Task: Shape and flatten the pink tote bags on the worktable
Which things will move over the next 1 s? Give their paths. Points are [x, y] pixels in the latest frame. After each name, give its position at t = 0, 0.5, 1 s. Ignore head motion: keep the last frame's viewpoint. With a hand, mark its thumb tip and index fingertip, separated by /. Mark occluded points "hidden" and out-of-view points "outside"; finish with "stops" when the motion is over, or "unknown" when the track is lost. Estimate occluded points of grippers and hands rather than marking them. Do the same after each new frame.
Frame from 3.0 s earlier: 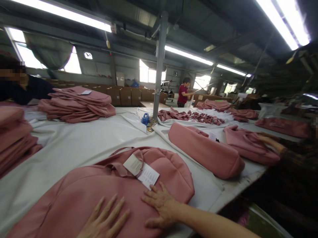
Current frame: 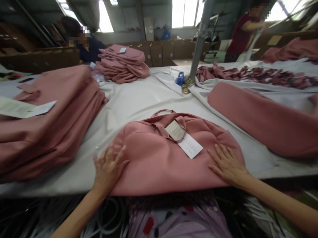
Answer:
left hand: [127, 161]/[127, 148] [167, 192]/[171, 165] [165, 190]/[170, 165]
right hand: [212, 165]/[211, 151] [214, 158]/[211, 146] [176, 134]/[179, 138]

